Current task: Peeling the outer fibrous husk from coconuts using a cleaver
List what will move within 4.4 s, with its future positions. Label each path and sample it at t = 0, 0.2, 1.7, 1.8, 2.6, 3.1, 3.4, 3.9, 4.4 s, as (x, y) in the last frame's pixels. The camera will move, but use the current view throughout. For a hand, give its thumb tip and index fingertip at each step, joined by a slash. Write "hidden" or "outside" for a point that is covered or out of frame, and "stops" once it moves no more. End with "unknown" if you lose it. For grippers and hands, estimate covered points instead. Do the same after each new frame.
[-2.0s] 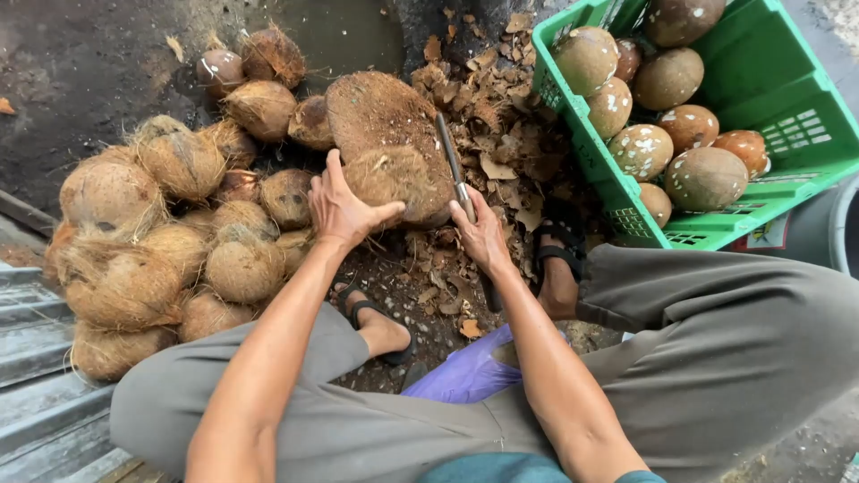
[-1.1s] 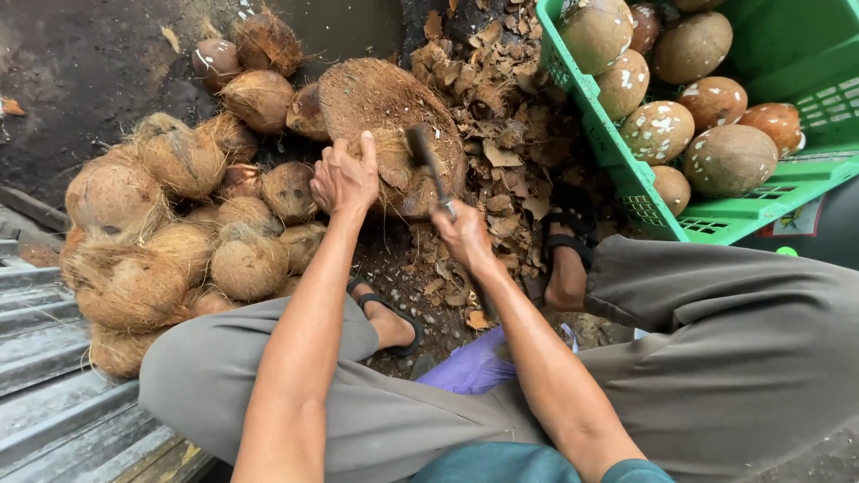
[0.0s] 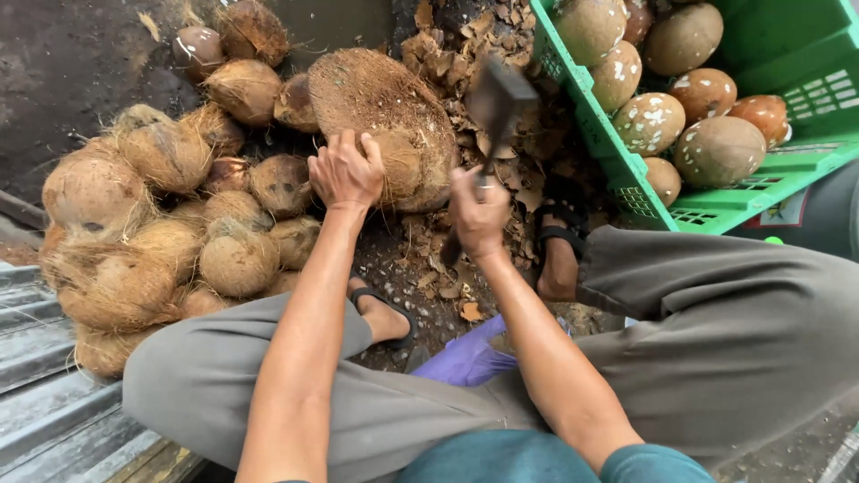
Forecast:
cleaver with wooden handle: (485, 174) (501, 152) (479, 162) (503, 162) (470, 168) (438, 204) (455, 177) (489, 157) (475, 168)
left hand: (364, 138)/(356, 144) (373, 150)/(363, 151) (343, 131)/(335, 156) (347, 131)/(338, 156) (351, 137)/(341, 157) (353, 137)/(343, 153) (349, 142)/(340, 160) (352, 139)/(340, 158) (339, 137)/(332, 161)
right hand: (444, 181)/(445, 190) (468, 150)/(468, 186) (444, 165)/(448, 194) (463, 154)/(467, 185) (437, 172)/(442, 207) (417, 208)/(430, 224) (429, 172)/(438, 194) (457, 150)/(461, 190) (449, 162)/(445, 196)

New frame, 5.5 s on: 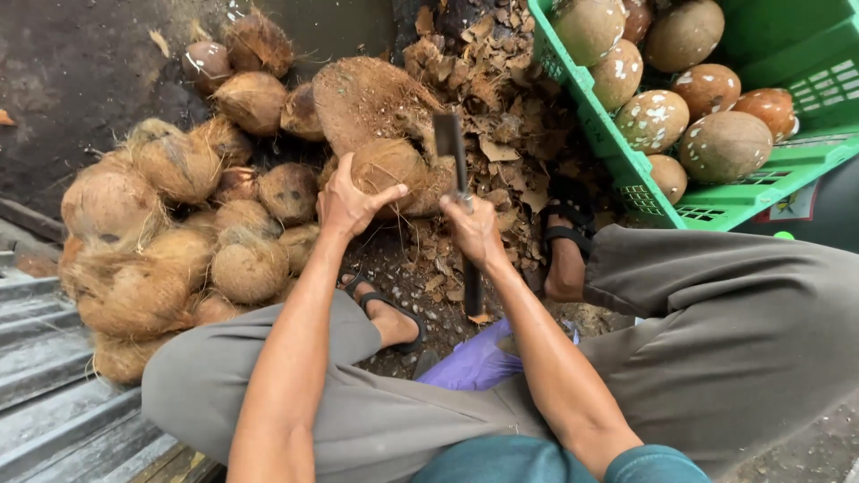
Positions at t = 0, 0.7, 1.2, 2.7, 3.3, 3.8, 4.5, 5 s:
cleaver with wooden handle: (464, 201) (486, 179) (488, 167) (449, 208) (509, 161) (509, 156) (484, 169) (476, 187)
left hand: (402, 193)/(359, 159) (397, 148)/(368, 144) (388, 151)/(365, 149) (390, 154)/(356, 156) (406, 160)/(373, 155) (394, 165)/(362, 155) (386, 172)/(357, 160) (390, 179)/(358, 161)
right hand: (438, 201)/(453, 225) (451, 175)/(458, 206) (454, 170)/(458, 199) (421, 214)/(435, 229) (479, 156)/(483, 192) (474, 160)/(474, 198) (449, 177)/(455, 200) (449, 185)/(458, 206)

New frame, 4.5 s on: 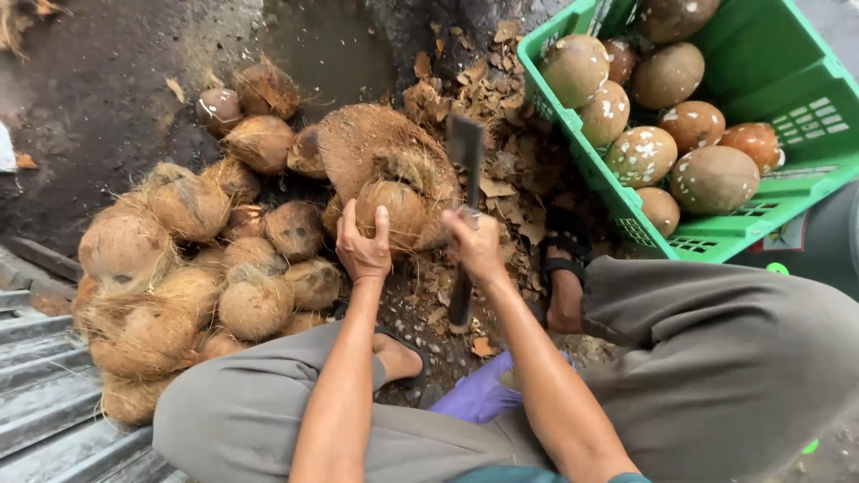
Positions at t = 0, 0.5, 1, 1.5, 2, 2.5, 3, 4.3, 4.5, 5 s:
cleaver with wooden handle: (470, 215) (465, 228) (468, 230) (449, 260) (449, 260) (449, 260) (449, 260) (497, 246) (497, 223) (481, 186)
brown fibrous coconut: (391, 215) (390, 217) (390, 214) (384, 217) (379, 214) (372, 201) (372, 195) (357, 173) (358, 191) (381, 200)
left hand: (383, 210)/(355, 199) (387, 216)/(357, 200) (379, 211)/(357, 194) (379, 213)/(358, 183) (397, 214)/(362, 184) (386, 187)/(358, 173) (392, 191)/(367, 159) (397, 183)/(383, 149) (370, 175)/(340, 166) (387, 170)/(351, 170)
right hand: (443, 214)/(449, 235) (444, 220)/(453, 240) (459, 233)/(475, 221) (446, 212)/(422, 185) (433, 231)/(417, 192) (417, 215)/(403, 203) (416, 191)/(398, 195) (496, 261)/(502, 249) (498, 240)/(503, 226) (472, 174)/(481, 185)

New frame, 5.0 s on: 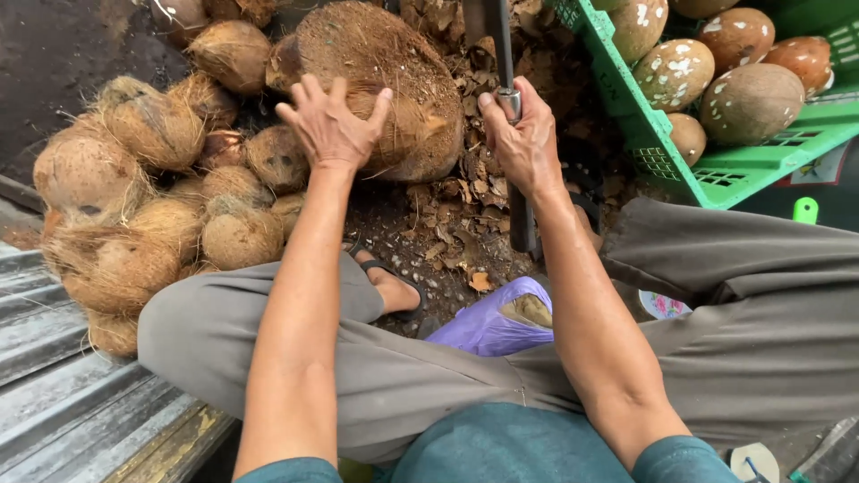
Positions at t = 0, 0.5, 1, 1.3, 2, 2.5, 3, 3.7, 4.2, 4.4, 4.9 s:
cleaver with wooden handle: (509, 105) (473, 145) (513, 107) (471, 152) (482, 130) (457, 172) (470, 152) (471, 130) (480, 185) (465, 175) (467, 140)
brown fibrous coconut: (376, 127) (382, 122) (384, 123) (393, 127) (393, 133) (385, 137) (385, 130) (374, 127) (398, 145) (380, 138) (378, 106)
left hand: (383, 90)/(341, 90) (372, 78)/(359, 99) (392, 85)/(371, 98) (408, 101)/(378, 94) (393, 124)/(368, 98) (398, 126)/(370, 104) (370, 116)/(345, 97) (361, 99)/(340, 98) (408, 132)/(374, 131) (363, 109)/(335, 119) (402, 143)/(339, 81)
right hand: (486, 96)/(494, 110) (457, 143)/(458, 155) (486, 112)/(486, 143) (448, 161)/(461, 179) (454, 134)/(454, 160) (435, 179)/(447, 202) (448, 150)/(456, 169) (453, 130)/(460, 153) (462, 201)/(474, 215) (446, 188)/(461, 201) (448, 148)/(454, 151)

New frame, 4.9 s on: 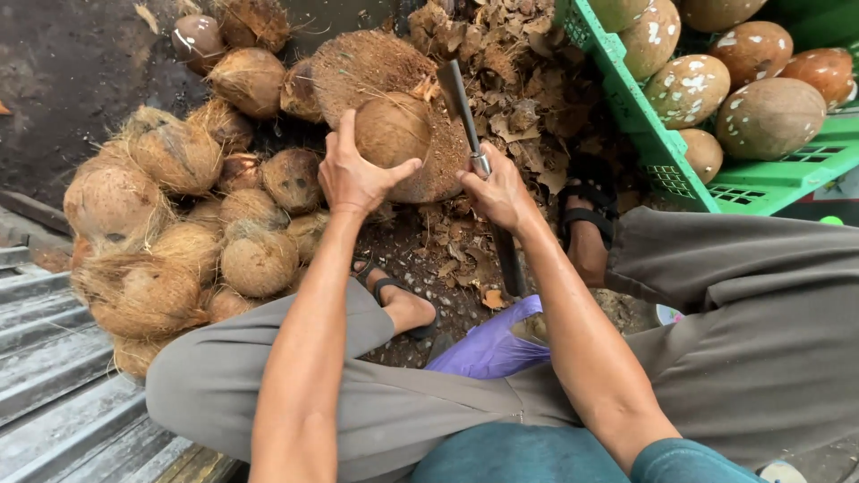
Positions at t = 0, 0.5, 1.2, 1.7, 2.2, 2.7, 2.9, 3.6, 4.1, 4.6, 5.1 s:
cleaver with wooden handle: (481, 165) (472, 170) (518, 130) (498, 147) (464, 188) (507, 134) stops
brown fibrous coconut: (392, 131) (392, 130) (403, 137) (405, 137) (401, 138) (399, 140) (406, 141) (415, 127) (420, 141) (420, 135) (417, 129)
strip of coconut husk fiber: hidden hidden hidden hidden hidden hidden hidden hidden hidden (450, 196) (442, 217)
left hand: (416, 168)/(353, 109) (392, 125)/(355, 117) (400, 127)/(365, 116) (398, 136)/(367, 115) (391, 136)/(363, 114) (382, 138)/(360, 116) (398, 134)/(379, 88) (430, 119)/(385, 96) (452, 137)/(414, 96) (451, 136)/(395, 95) (447, 124)/(390, 93)
right hand: (461, 172)/(467, 174) (452, 172)/(462, 186) (490, 115)/(487, 147) (471, 134)/(477, 174) (438, 190)/(449, 205) (460, 125)/(489, 67) (442, 151)/(436, 126) (444, 200)/(458, 203) (451, 204)/(462, 208) (450, 218)/(457, 220) (452, 247)/(466, 253)

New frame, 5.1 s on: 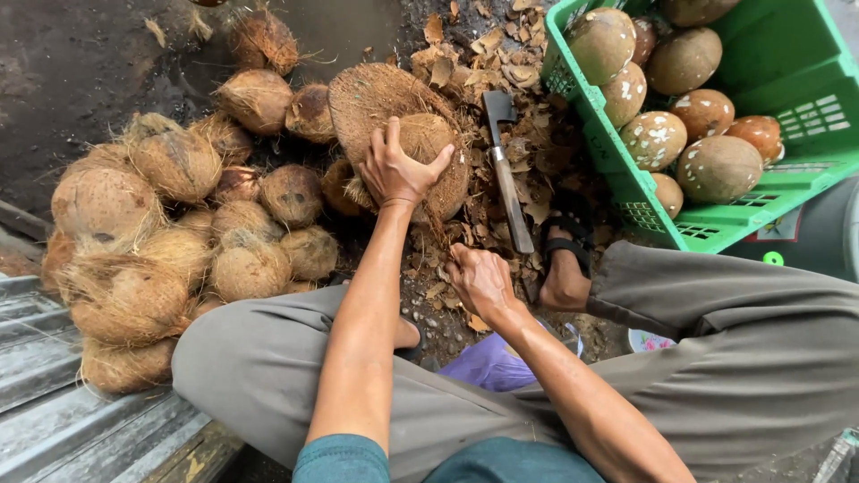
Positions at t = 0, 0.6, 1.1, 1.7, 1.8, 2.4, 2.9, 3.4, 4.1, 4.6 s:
brown fibrous coconut: (423, 152) (429, 156) (434, 166) (439, 159) (443, 158) (446, 155) (430, 148) (413, 140) (399, 160) (388, 180)
strip of coconut husk fiber: (440, 235) (460, 276) (533, 298) (536, 305) (516, 306) (477, 315) hidden hidden hidden hidden
left hand: (451, 149)/(400, 117) (461, 154)/(408, 122) (471, 177)/(418, 130) (476, 185)/(430, 130) (478, 183)/(431, 128) (480, 182)/(435, 124) (450, 189)/(421, 146) (445, 142)/(428, 92) (415, 150)/(368, 117) (373, 152)/(357, 139)
right hand: (448, 262)/(461, 270) (474, 309)/(489, 318) (575, 329)/(590, 317) (566, 280)/(562, 280) (525, 292)/(508, 297) (488, 299)/(491, 303) (194, 223)/(167, 233) (476, 219)/(498, 202) (490, 185)/(512, 162) (483, 201)/(488, 188)

